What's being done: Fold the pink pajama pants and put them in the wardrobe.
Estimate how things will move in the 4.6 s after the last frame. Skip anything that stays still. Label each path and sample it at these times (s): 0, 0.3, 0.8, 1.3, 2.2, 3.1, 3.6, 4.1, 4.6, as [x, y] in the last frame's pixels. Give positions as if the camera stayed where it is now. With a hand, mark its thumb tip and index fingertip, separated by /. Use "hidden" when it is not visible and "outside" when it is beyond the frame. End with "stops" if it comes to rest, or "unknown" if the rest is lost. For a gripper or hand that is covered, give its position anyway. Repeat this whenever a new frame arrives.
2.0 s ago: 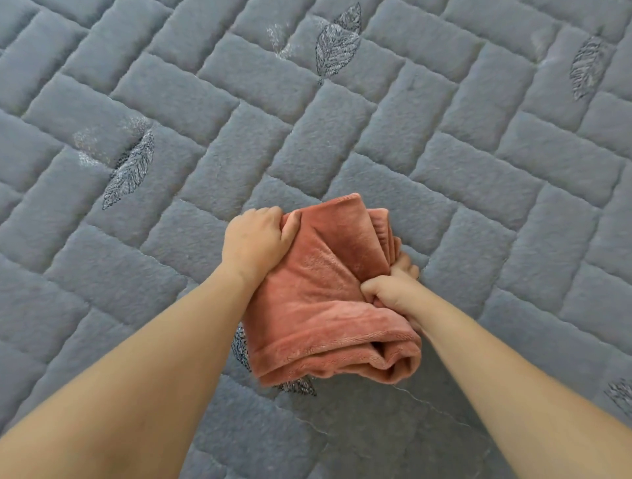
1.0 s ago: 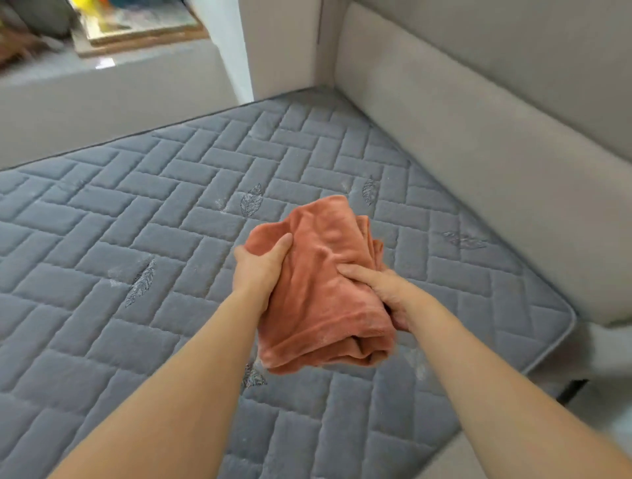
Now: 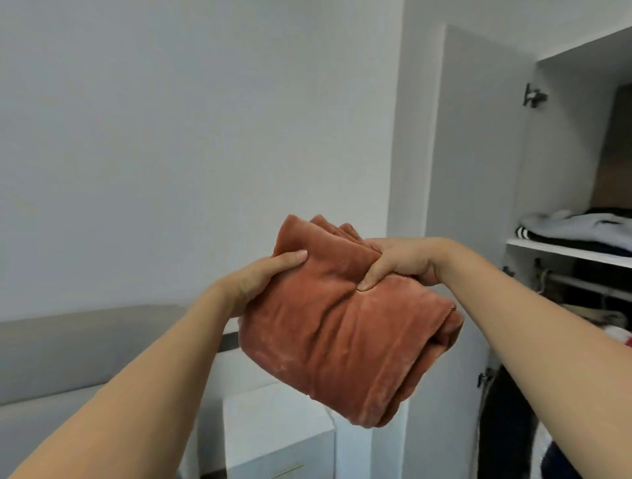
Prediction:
pink pajama pants: [344, 318] [435, 293] [518, 249] outside outside outside outside outside outside
left hand: [312, 257]/[315, 270] [413, 236]/[414, 241] [488, 203]/[487, 205] [599, 158]/[594, 163] [625, 121]/outside outside outside outside outside
right hand: [360, 291]/[336, 268] [450, 257]/[454, 217] [580, 211]/[564, 217] outside outside outside outside outside outside

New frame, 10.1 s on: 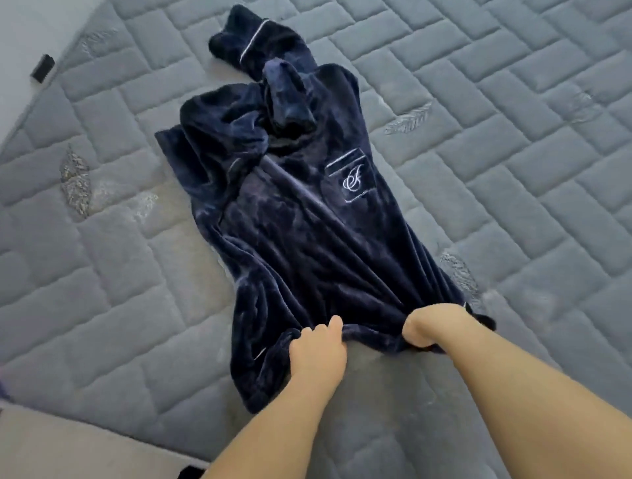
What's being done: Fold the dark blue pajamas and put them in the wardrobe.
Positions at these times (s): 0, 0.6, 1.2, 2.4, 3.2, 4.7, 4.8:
dark blue pajama top: [316, 227] [319, 267] [326, 225] [319, 258] [319, 272] [295, 231] [295, 231]
left hand: [331, 340]/[333, 333] [214, 213]/[188, 200] [0, 177]/[24, 193] [246, 172]/[240, 165] [346, 137]/[350, 141] [564, 193]/[521, 162] [561, 197]/[516, 163]
right hand: [413, 328]/[415, 329] [256, 203]/[277, 192] [114, 294]/[90, 282] [333, 147]/[335, 135] [450, 197]/[451, 183] [610, 207]/outside [606, 214]/outside

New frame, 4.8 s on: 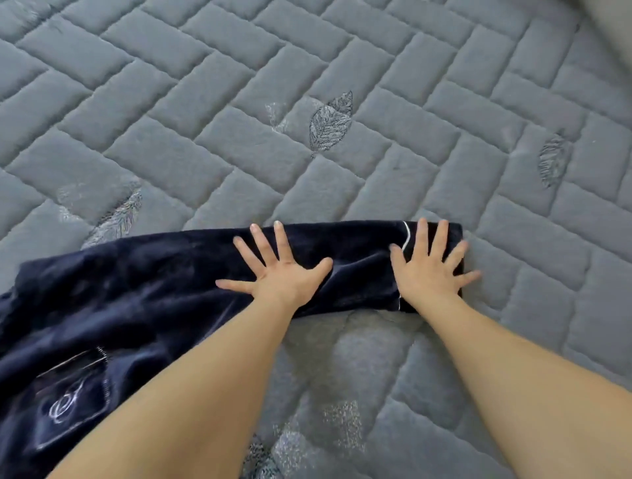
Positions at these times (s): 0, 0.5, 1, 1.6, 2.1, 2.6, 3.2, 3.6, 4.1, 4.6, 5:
dark blue pajama top: [94, 380] [94, 380] [94, 380] [119, 431] [97, 381] [101, 383] [103, 395] [61, 413] outside outside outside
left hand: [332, 257]/[277, 224] [340, 254]/[278, 220] [177, 303]/[171, 260] outside outside outside outside outside outside outside outside
right hand: [393, 247]/[421, 223] [399, 248]/[420, 222] [249, 282]/[248, 231] [11, 281]/[48, 262] [10, 213]/[22, 192] [13, 221]/[26, 198] [119, 386]/[159, 335] outside outside outside outside

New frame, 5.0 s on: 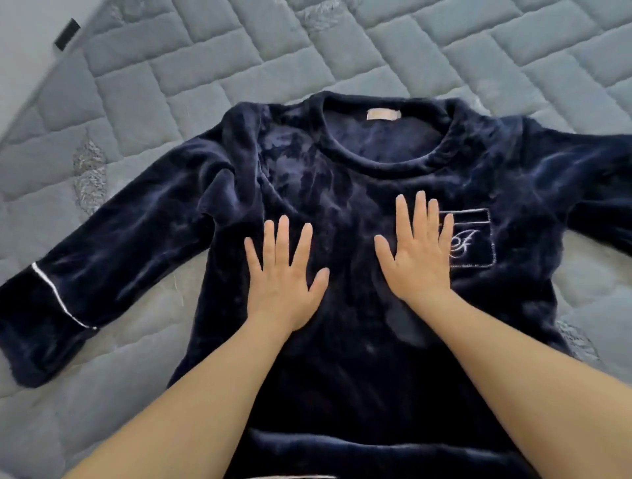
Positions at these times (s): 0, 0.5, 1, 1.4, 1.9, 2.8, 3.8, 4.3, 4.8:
dark blue pajama top: [360, 296] [358, 259] [355, 252] [365, 278] [373, 286] [382, 274] [363, 295] stops
left hand: [321, 270]/[300, 228] [322, 124]/[312, 104] [322, 125]/[320, 108] [300, 183]/[305, 169] [350, 211]/[340, 150] [303, 153]/[313, 141] [339, 187]/[319, 155] [339, 190]/[318, 158] [85, 291]/[51, 266]
right hand: [379, 240]/[403, 203] [429, 122]/[440, 115] [427, 125]/[435, 123] [444, 159]/[453, 152] [435, 194]/[442, 173] [499, 106]/[489, 97] [408, 196]/[421, 165] [408, 195]/[420, 164] [173, 239]/[164, 200]

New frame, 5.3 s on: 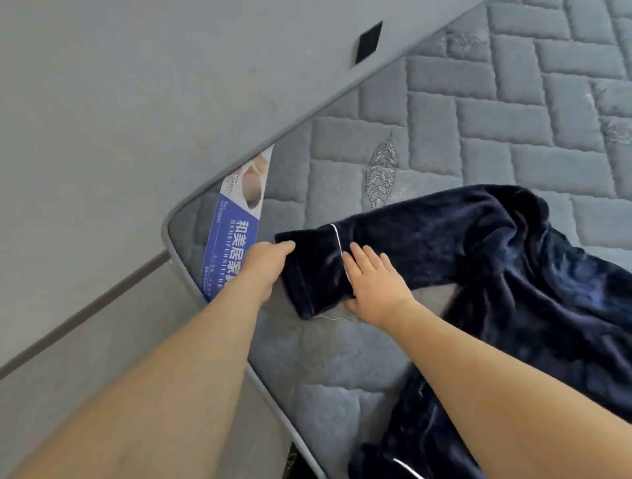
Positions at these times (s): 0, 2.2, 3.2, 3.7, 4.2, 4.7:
dark blue pajama top: [543, 346] [527, 346] [557, 390] [554, 400] [551, 393] [551, 393]
left hand: [293, 244]/[290, 254] outside outside [608, 271]/[599, 257] [545, 298]/[594, 243] [526, 293]/[567, 242]
right hand: [341, 300]/[347, 249] outside outside outside outside outside

